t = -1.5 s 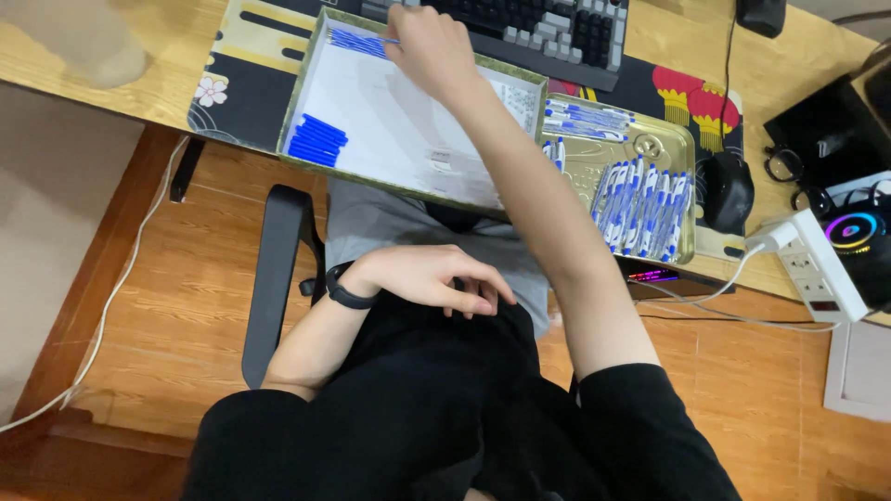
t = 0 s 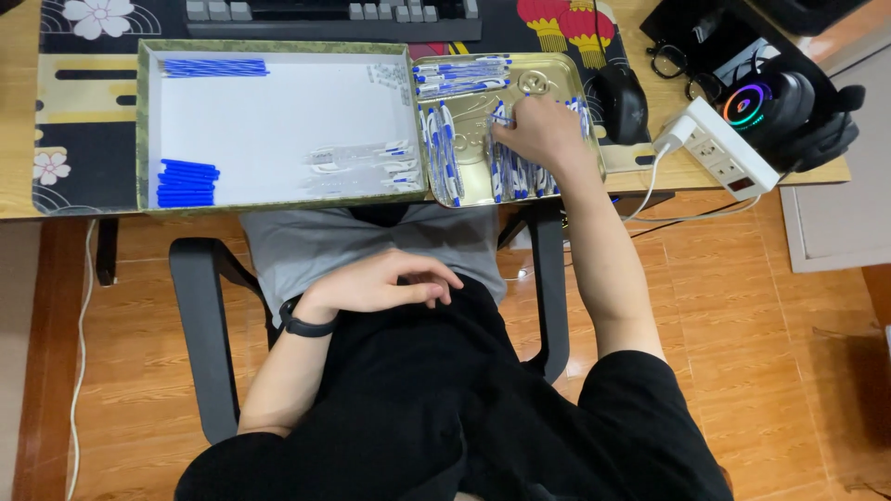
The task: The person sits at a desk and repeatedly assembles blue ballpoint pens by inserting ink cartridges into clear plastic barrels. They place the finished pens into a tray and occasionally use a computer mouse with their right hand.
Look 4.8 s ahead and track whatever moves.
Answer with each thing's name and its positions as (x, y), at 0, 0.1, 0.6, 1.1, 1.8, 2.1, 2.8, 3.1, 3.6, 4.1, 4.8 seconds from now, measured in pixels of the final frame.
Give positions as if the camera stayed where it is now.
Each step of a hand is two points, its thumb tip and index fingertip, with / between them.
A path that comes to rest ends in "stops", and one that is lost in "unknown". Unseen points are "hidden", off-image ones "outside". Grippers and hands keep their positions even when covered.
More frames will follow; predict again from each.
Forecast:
thin blue ink refill: (498, 121) (495, 124) (447, 200) (449, 177) (423, 175) (428, 173) (427, 176) (431, 176) (419, 172) (451, 198) (438, 209)
clear pen with white clip: (501, 153) (497, 148) (428, 212) (390, 197) (378, 197) (378, 196) (378, 198) (380, 198) (372, 196) (407, 213) (377, 198)
black computer mouse: (621, 102) (621, 102) (621, 102) (621, 102) (621, 93) (608, 92) (612, 90) (600, 88) (608, 98) stops
left hand: (442, 293)/(463, 289) (441, 290)/(461, 288) (420, 221)/(429, 193) (407, 212)/(421, 200) (399, 204)/(412, 223) (400, 205)/(413, 222) (397, 205)/(412, 217) (400, 205)/(413, 217) (393, 205)/(408, 223) (421, 222)/(434, 239) (388, 213)/(409, 207)
right hand: (498, 127)/(531, 136) (492, 135)/(519, 146) (427, 207)/(422, 201) (430, 182)/(426, 216) (618, 77)/(643, 58) (598, 92)/(619, 56) (603, 85)/(619, 61) (592, 84)/(604, 59) (646, 64)/(651, 45) (426, 216)/(416, 198) (438, 203)/(421, 210)

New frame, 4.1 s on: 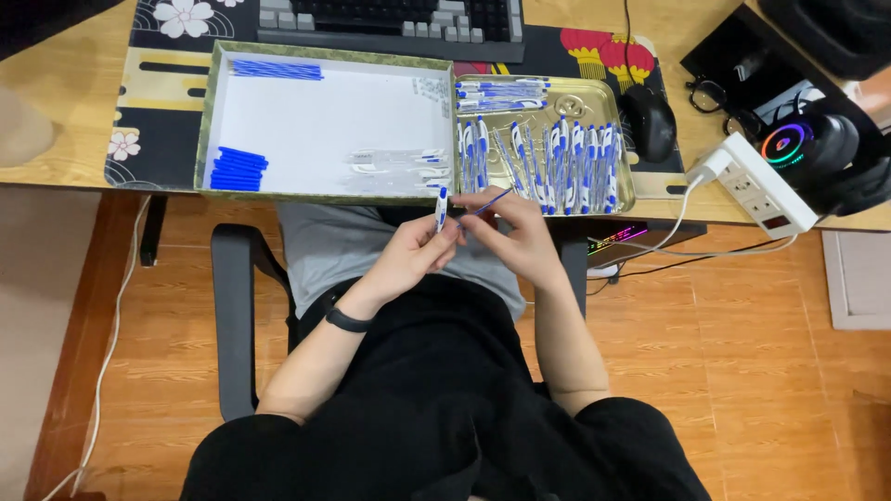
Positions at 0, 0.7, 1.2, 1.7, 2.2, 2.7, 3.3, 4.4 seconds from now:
thin blue ink refill: (484, 205) (471, 214) (473, 226) (457, 234) (474, 234) (681, 103) (675, 113) (674, 114)
clear pen with white clip: (441, 216) (415, 197) (421, 204) (415, 196) (416, 200) (418, 215) stops
left hand: (454, 225)/(463, 243) (425, 212)/(443, 210) (414, 198)/(423, 178) (411, 192)/(415, 176) (410, 191)/(407, 173) (420, 201)/(418, 186) (420, 202)/(424, 189) (416, 201)/(424, 191)
right hand: (460, 218)/(452, 199) (471, 208)/(454, 213) (449, 217)/(442, 206) (435, 216)/(428, 207) (449, 219)/(440, 209) (656, 95)/(671, 80) (640, 124)/(670, 101) (648, 127)/(671, 103)

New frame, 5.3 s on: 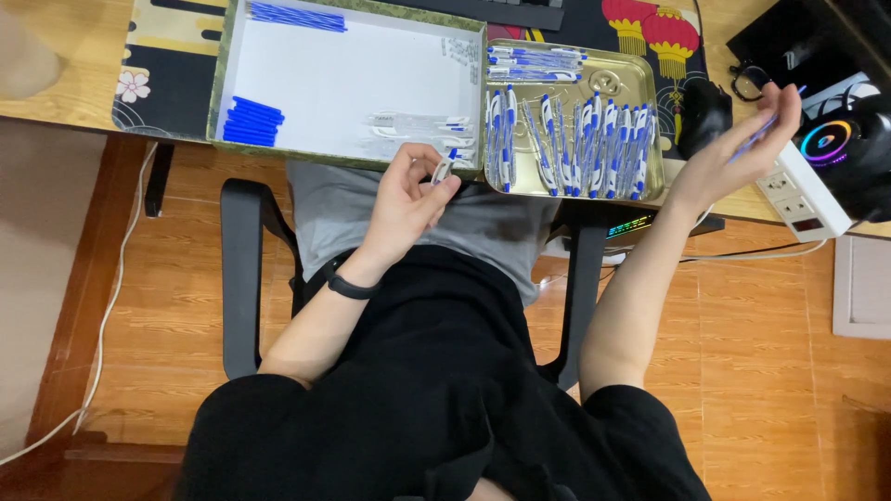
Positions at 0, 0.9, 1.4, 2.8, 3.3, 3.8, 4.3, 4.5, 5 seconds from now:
thin blue ink refill: (755, 136) (490, 217) (516, 201) (602, 205) (542, 196) (548, 205) (387, 95) (304, 73) (284, 58)
clear pen with white clip: (441, 174) (446, 166) (452, 181) (478, 221) (455, 209) (449, 212) (412, 220) (429, 271) (427, 271)
blue pen plunger: hidden hidden hidden (546, 194) (497, 204) (495, 201) (351, 111) (296, 88) (268, 94)
left hand: (455, 178)/(440, 167) (437, 160)/(444, 146) (462, 188)/(456, 168) (487, 221)/(496, 206) (485, 216)/(490, 211) (472, 209)/(481, 204) (451, 225)/(456, 237) (461, 295)/(471, 295) (445, 299)/(464, 298)
right hand: (771, 116)/(793, 90) (461, 185)/(457, 174) (475, 185)/(463, 178) (565, 182)/(553, 178) (500, 188)/(500, 183) (500, 189)/(504, 187) (372, 118)/(360, 102) (312, 88)/(306, 89) (277, 68)/(276, 78)

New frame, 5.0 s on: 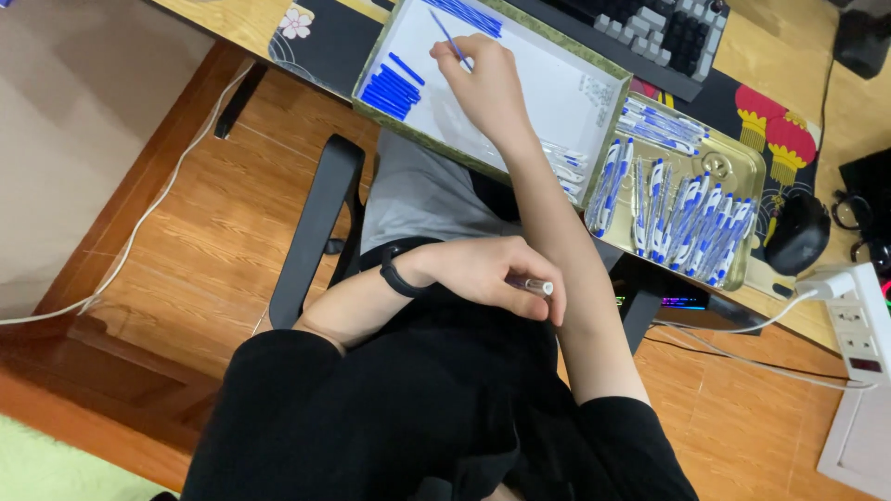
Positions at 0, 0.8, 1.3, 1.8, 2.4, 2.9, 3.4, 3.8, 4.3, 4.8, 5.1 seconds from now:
thin blue ink refill: (450, 40) (591, 231) (725, 211) (794, 198) (607, 120) (611, 145) (538, 141) (638, 135) (681, 78) (584, 75) (583, 72)
clear pen with white clip: (533, 285) (500, 203) (602, 194) (745, 148) (565, 106) (589, 111) (531, 150) hidden hidden hidden hidden
thin blue ink refill: hidden hidden hidden (596, 201) (490, 151) (501, 153) (501, 132) (556, 136) (563, 135) (552, 129) (552, 132)
left hand: (549, 318)/(557, 322) (485, 159)/(521, 206) (546, 191)/(560, 201) (564, 220)/(576, 221) (490, 170)/(503, 176) (499, 175)/(513, 179) (497, 156)/(509, 159) (540, 159)/(544, 156) (543, 162)/(546, 158) (537, 154)/(538, 153) (536, 157)/(538, 154)
right hand: (443, 47)/(431, 55) (534, 229)/(533, 216) (662, 177)/(657, 172) (723, 158)/(716, 142) (581, 129)/(579, 124) (589, 140)/(579, 122) (536, 157)/(535, 154) (601, 127)/(583, 110) (620, 76)/(612, 84) (597, 103)/(606, 112) (598, 99)/(602, 107)

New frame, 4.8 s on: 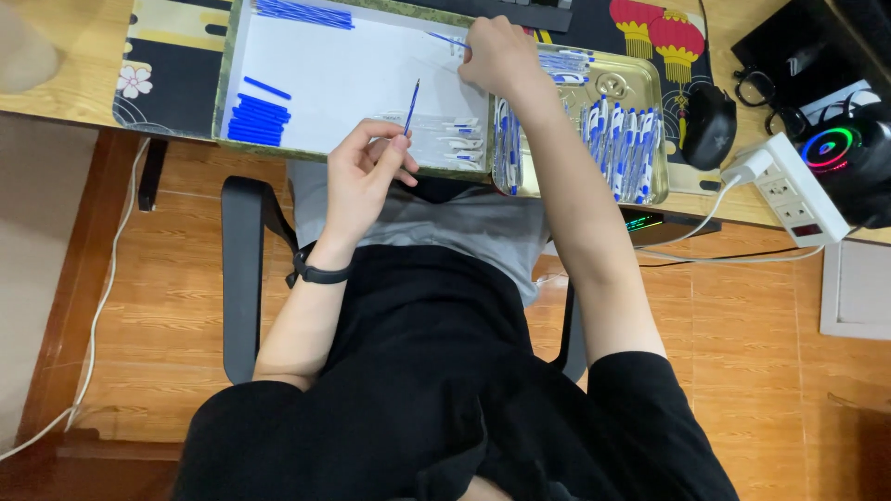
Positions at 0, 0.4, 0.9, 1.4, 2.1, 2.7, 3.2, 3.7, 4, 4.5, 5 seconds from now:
thin blue ink refill: (450, 40) (453, 37) (364, 93) hidden hidden outside (336, 3) (464, 21) (608, 73) (595, 117) (582, 136)
thin blue ink refill: (411, 110) (411, 112) (345, 103) hidden hidden hidden hidden hidden hidden hidden hidden
clear pen with white clip: hidden hidden hidden hidden hidden hidden hidden hidden hidden (593, 158) (562, 166)
left hand: (404, 140)/(408, 137) (404, 142)/(408, 139) (355, 121)/(364, 116) (382, 220)/(406, 233) (421, 301)/(450, 280) (435, 289)/(459, 271) (433, 282)/(459, 268) (450, 288)/(469, 276) (476, 300)/(493, 289) (489, 300)/(506, 293) (494, 220)/(508, 203)
right hand: (475, 64)/(484, 70) (477, 59)/(483, 66) (346, 109)/(339, 106) unknown

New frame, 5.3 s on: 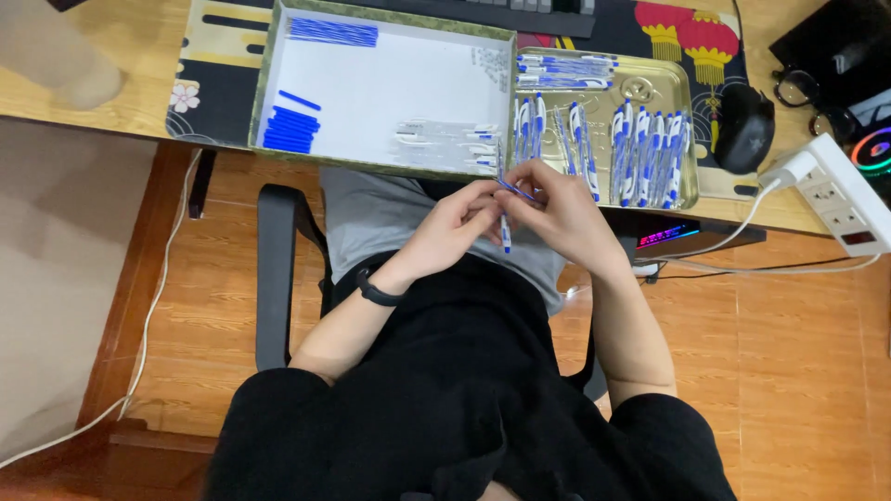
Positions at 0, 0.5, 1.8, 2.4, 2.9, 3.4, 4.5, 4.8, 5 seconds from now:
thin blue ink refill: (518, 189) (480, 196) (476, 194) (474, 195) (474, 194) (483, 199) (540, 198) (553, 203) (561, 206)
clear pen with white clip: (503, 202) (498, 173) (465, 159) (464, 159) (464, 158) (472, 160) (492, 173) (499, 183) (491, 194)
left hand: (497, 209)/(511, 192) (479, 187)/(500, 162) (453, 166)/(475, 179) (452, 166)/(477, 162) (452, 165)/(470, 185) (465, 172)/(484, 154) (488, 196)/(497, 172) (487, 187)/(508, 174) (491, 200)/(502, 178)
right hand: (505, 198)/(505, 182) (497, 210)/(489, 206) (721, 128)/(746, 102) (720, 129)/(741, 102) (722, 131)/(743, 105) (776, 112)/(782, 90) (521, 204)/(523, 195) (533, 200)/(534, 194) (541, 199)/(539, 194)

